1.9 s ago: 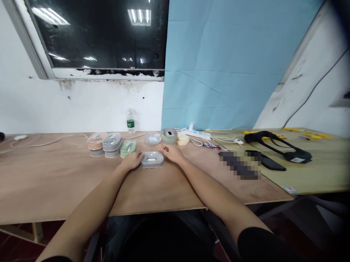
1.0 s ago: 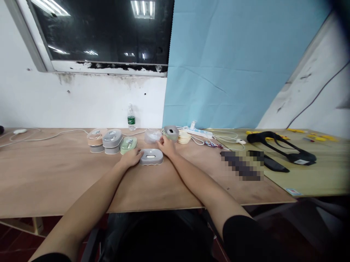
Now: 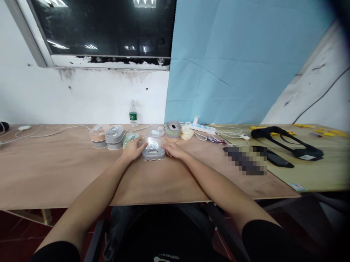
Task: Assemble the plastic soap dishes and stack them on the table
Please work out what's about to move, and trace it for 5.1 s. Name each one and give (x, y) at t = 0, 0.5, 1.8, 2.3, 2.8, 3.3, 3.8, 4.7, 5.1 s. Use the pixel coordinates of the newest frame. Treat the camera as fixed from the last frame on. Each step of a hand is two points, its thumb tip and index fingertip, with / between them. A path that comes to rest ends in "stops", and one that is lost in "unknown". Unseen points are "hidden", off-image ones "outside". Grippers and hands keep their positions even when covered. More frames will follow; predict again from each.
gray soap dish with cream base: (154, 154) (154, 155) (133, 136) (133, 134) (130, 137) stops
clear plastic lid: (154, 145) (154, 150) (132, 132) (132, 129) (129, 132) stops
cream soap dish base: (187, 132) (187, 132) (187, 132) (186, 130) (187, 129) (193, 117) (158, 139) (160, 153) (160, 153)
left hand: (147, 143)/(142, 140) (147, 146)/(144, 143) (136, 140)/(126, 132) (139, 138)/(131, 129) (151, 155)/(150, 150) (151, 156)/(150, 151) (152, 149)/(147, 136) (151, 152)/(145, 157) (152, 152)/(145, 156)
right hand: (160, 144)/(167, 154) (160, 145)/(167, 154) (164, 141)/(165, 147) (190, 132)/(191, 126) (187, 134)/(187, 131) (186, 131)/(190, 130) (170, 140)/(170, 140) (165, 149)/(166, 151) (167, 143)/(167, 138)

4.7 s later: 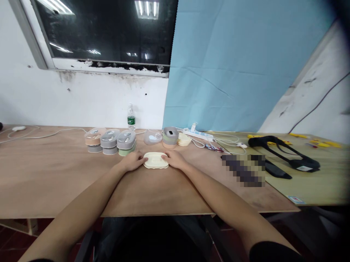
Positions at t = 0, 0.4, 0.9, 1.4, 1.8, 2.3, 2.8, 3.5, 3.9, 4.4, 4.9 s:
gray slotted soap dish body: (170, 133) (170, 133) (170, 133) (172, 134) (173, 127) (150, 147) (155, 152) (158, 158) (154, 158) stops
clear plastic lid: (153, 138) (153, 138) (153, 138) (153, 138) (153, 138) (153, 138) (153, 138) (153, 138) (153, 138) (149, 138) (151, 145)
left hand: (148, 158)/(141, 163) (148, 158)/(141, 162) (149, 160)/(145, 159) (148, 160)/(145, 159) (148, 156)/(145, 151) (142, 150)/(138, 135) (148, 152)/(146, 142) (149, 154)/(148, 156) (144, 155)/(144, 149) (143, 156)/(147, 151) (145, 149)/(138, 135)
right hand: (162, 156)/(163, 157) (164, 150)/(165, 144) (171, 143)/(172, 134) (173, 142)/(173, 140) (175, 141)/(176, 139) (163, 154)/(163, 150) (167, 148)/(169, 149) (167, 154)/(167, 153) (161, 147)/(160, 146) (148, 139)/(148, 132) (163, 143)/(164, 143)

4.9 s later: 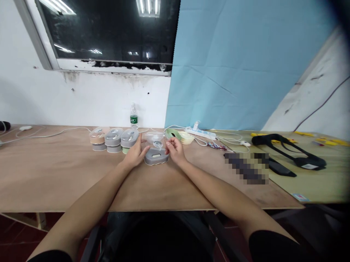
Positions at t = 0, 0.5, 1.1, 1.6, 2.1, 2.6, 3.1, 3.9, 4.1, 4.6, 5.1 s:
gray slotted soap dish body: (156, 156) (156, 156) (155, 157) (154, 153) (113, 122) (94, 131) (98, 131) stops
clear plastic lid: (155, 143) (157, 150) (156, 152) (155, 150) (114, 118) (95, 126) stops
cream soap dish base: (186, 137) (186, 137) (186, 137) (186, 137) (186, 137) (186, 137) (186, 137) (185, 136) (184, 135) (169, 134) (160, 152)
left hand: (149, 147)/(141, 133) (148, 148)/(147, 142) (148, 149)/(148, 145) (151, 163)/(151, 142) (120, 132)/(101, 119) (101, 134)/(82, 131) (103, 131)/(85, 126) (158, 159)/(159, 149) (160, 153)/(159, 143) (154, 146)/(150, 135) (152, 147)/(153, 141)
right hand: (166, 141)/(167, 141) (166, 144)/(169, 151) (163, 146)/(166, 154) (163, 144)/(164, 150) (162, 147)/(165, 153) (161, 151)/(163, 153) (171, 139)/(171, 141) (187, 142)/(185, 138) (187, 142)/(187, 138) (174, 139)/(177, 134) (165, 145)/(166, 144)

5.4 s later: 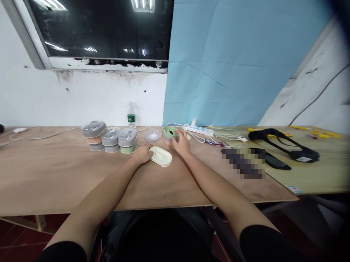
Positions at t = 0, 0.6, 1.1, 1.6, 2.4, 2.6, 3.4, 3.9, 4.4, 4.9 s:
cream soap dish base: (160, 156) (159, 156) (158, 154) (157, 158) stops
green slotted soap dish body: (170, 132) (170, 133) (172, 130) (162, 132) (157, 152) stops
left hand: (151, 152)/(153, 146) (149, 152)/(150, 142) (148, 151)/(150, 143) (151, 144)/(148, 137) (148, 146)/(150, 143) (146, 145)/(149, 145) (151, 150)/(152, 137) (152, 151)/(154, 142) (151, 150)/(152, 142) (151, 147)/(149, 141)
right hand: (173, 138)/(174, 131) (174, 141)/(172, 137) (174, 141)/(174, 137) (169, 138)/(171, 134) (164, 146)/(168, 152) (163, 148)/(168, 154) (163, 147)/(164, 144) (163, 147)/(164, 143) (163, 147)/(167, 152) (163, 147)/(165, 150)

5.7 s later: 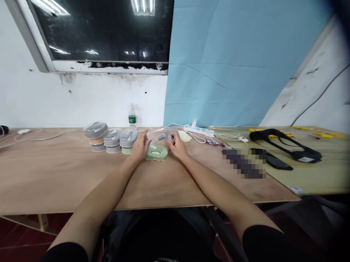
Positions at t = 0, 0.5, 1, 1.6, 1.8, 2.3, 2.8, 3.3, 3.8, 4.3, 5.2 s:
green slotted soap dish body: (156, 153) (156, 153) (158, 155) (158, 154) (158, 155) (158, 154) (158, 149) (119, 130) (113, 133) stops
clear plastic lid: (159, 137) (157, 145) (158, 150) (158, 149) (158, 150) (158, 151) (158, 146) (119, 127) (113, 128) stops
left hand: (150, 139)/(147, 130) (147, 138)/(149, 139) (149, 143)/(150, 145) (151, 146)/(152, 143) (151, 146)/(152, 143) (157, 161)/(153, 144) (154, 159)/(154, 140) (126, 134)/(111, 124) (120, 134)/(104, 127) (119, 133)/(102, 126) (155, 158)/(155, 145)
right hand: (168, 141)/(170, 136) (167, 140)/(168, 148) (164, 145)/(167, 153) (164, 146)/(169, 153) (164, 146)/(169, 153) (165, 144)/(169, 152) (168, 139)/(169, 149) (164, 144)/(166, 150) (163, 147)/(166, 152) (166, 143)/(168, 147) (184, 142)/(185, 141)

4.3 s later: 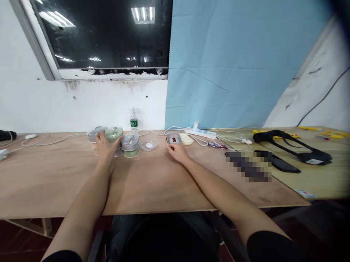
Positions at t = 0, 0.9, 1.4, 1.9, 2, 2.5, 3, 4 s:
cream soap dish base: (186, 139) (185, 138) (178, 129) (160, 140) (161, 142) (160, 158) (160, 163) (159, 167)
gray slotted soap dish body: (173, 139) (173, 139) (173, 139) (173, 139) (173, 139) (173, 139) (173, 140) (159, 146)
left hand: (121, 137)/(104, 131) (157, 162)/(156, 148) (154, 162)/(153, 151) (153, 151)/(147, 139) (152, 151)/(146, 138) (152, 153)/(150, 151) (153, 160)/(152, 156) (153, 151)/(147, 138)
right hand: (168, 146)/(169, 150) (185, 145)/(186, 144) (178, 139)/(184, 138) (171, 145)/(170, 146) (173, 144)/(171, 146) (166, 150)/(170, 156) (170, 146)/(170, 143) (171, 144)/(170, 136)

